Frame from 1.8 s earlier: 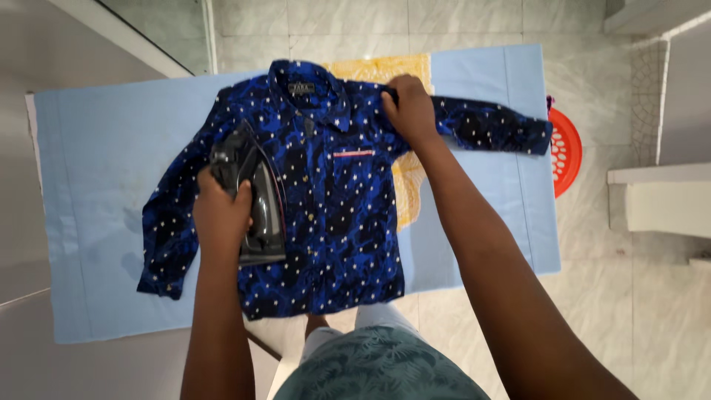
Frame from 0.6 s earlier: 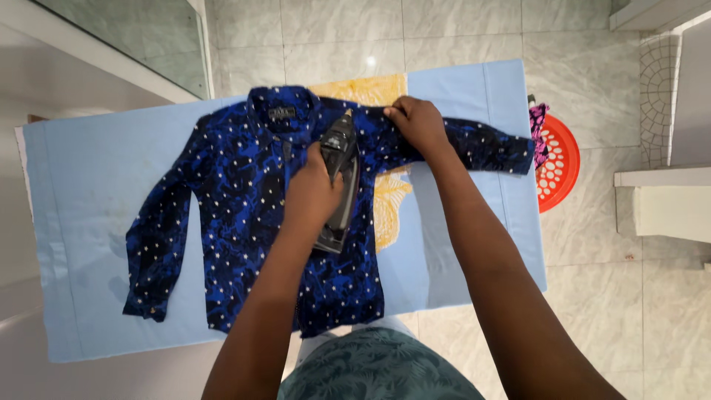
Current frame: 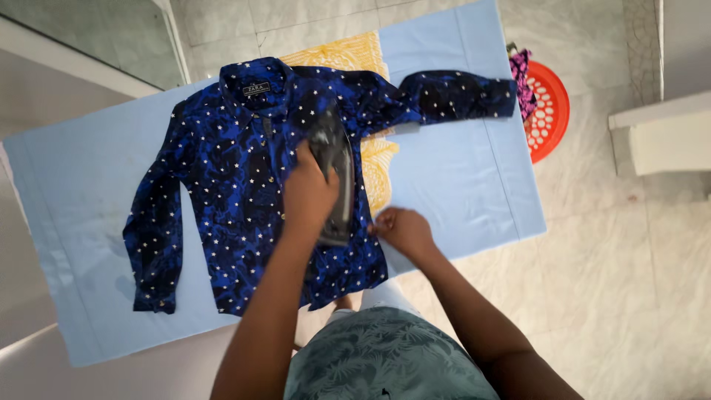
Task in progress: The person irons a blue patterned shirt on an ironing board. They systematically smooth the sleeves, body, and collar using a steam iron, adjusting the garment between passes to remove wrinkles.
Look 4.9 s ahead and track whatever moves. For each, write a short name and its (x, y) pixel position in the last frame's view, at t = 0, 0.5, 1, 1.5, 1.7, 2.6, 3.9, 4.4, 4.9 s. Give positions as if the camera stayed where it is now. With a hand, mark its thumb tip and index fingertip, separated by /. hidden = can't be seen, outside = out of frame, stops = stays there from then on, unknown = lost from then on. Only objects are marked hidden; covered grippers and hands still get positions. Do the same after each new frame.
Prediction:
black steam iron: (329, 178) (344, 194) (357, 268) (359, 259) (373, 256) (335, 286) (342, 269) (333, 136) (324, 154)
left hand: (331, 170)/(304, 141) (350, 177)/(330, 149) (360, 264)/(341, 231) (367, 246)/(332, 230) (367, 243)/(359, 229) (292, 238)/(283, 221) (296, 240)/(287, 223) (293, 229)/(283, 217) (334, 128)/(280, 111)
right hand: (371, 229)/(382, 226) (388, 269)/(393, 263) (391, 269)/(391, 270) (409, 265)/(403, 260) (378, 265)/(387, 255) (328, 286)/(348, 279) (336, 272)/(357, 260) (315, 109)/(339, 105) (368, 125)/(357, 131)

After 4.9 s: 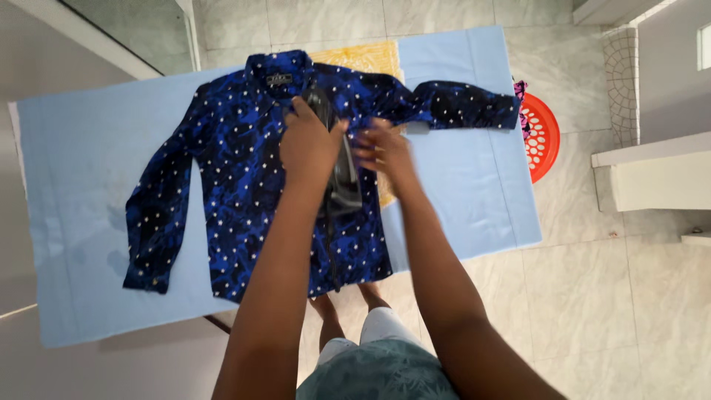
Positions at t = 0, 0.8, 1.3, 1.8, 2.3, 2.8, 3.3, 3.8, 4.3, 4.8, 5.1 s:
black steam iron: (329, 150) (348, 132) (418, 102) (468, 111) (364, 103) (360, 197) (356, 153) (357, 239) (255, 184) (243, 139) (245, 137)
blue star-patterned shirt: (283, 178) (306, 187) (320, 162) (326, 155) (310, 169) (308, 178) (287, 166) (287, 166) (287, 166) (287, 166) (320, 158)
left hand: (342, 126)/(292, 102) (352, 139)/(356, 96) (426, 115)/(455, 77) (487, 122)/(505, 85) (377, 84)/(355, 47) (366, 183)/(341, 157) (362, 132)/(332, 110) (360, 223)/(331, 199) (243, 165)/(231, 155) (180, 75)/(178, 76) (244, 71)/(234, 81)
right hand: (373, 130)/(361, 136) (507, 112)/(495, 100) (527, 148)/(526, 160) (545, 152)/(535, 168) (541, 147)/(531, 161) (536, 140)/(533, 149) (499, 158)/(533, 145) (419, 149)/(449, 128) (253, 169)/(260, 144) (241, 125)/(264, 102) (239, 123)/(266, 109)

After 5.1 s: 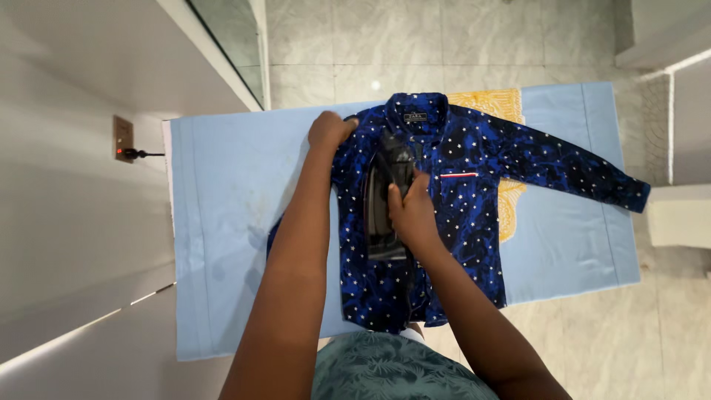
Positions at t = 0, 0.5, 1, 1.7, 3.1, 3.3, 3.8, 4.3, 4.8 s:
black steam iron: (390, 197) (379, 162) (369, 176) (360, 173) (307, 282) (306, 307) (329, 309) (360, 341) (363, 316)
blue star-patterned shirt: (424, 211) (420, 213) (419, 210) (405, 227) (405, 227) (405, 227) (398, 260) (410, 256) (409, 260)
left hand: (355, 122)/(339, 129) (336, 152)/(336, 153) (241, 141)/(224, 129) (367, 147)/(340, 141) (312, 277)/(293, 247) (316, 305)/(306, 270) (342, 302)/(339, 268) (372, 334)/(356, 302) (365, 311)/(347, 285)
right hand: (391, 185)/(410, 172) (379, 145)/(397, 130) (366, 164)/(381, 146) (364, 150)/(370, 140) (354, 210)/(350, 188) (359, 217)/(352, 200) (387, 330)/(386, 325) (402, 310)/(392, 313) (391, 325)/(390, 330)

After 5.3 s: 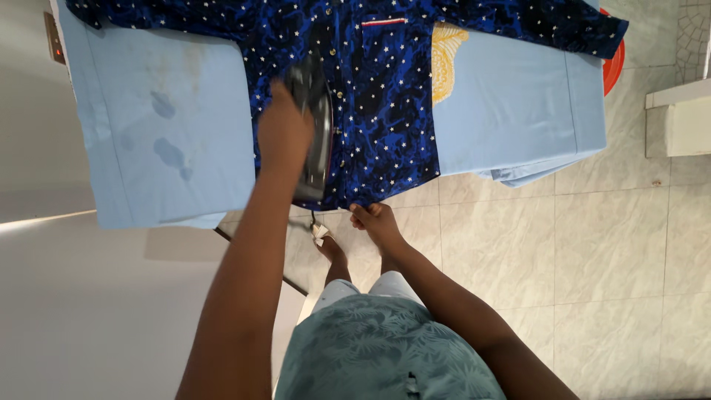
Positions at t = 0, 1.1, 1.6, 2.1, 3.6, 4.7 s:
black steam iron: (304, 131) (279, 40) (297, 37) (287, 41) (173, 70) (151, 83)
blue star-patterned shirt: (342, 80) (357, 41) (359, 43) (360, 42) (348, 27) (348, 27)
left hand: (303, 110)/(278, 85) (270, 40)/outside (296, 29)/outside (277, 36)/outside (161, 54)/(143, 49) (198, 108)/(179, 104)
right hand: (354, 206)/(355, 217) (345, 54)/(352, 50) (343, 61)/(352, 60) (347, 57)/(353, 51) (248, 126)/(254, 87) (248, 126)/(259, 81)

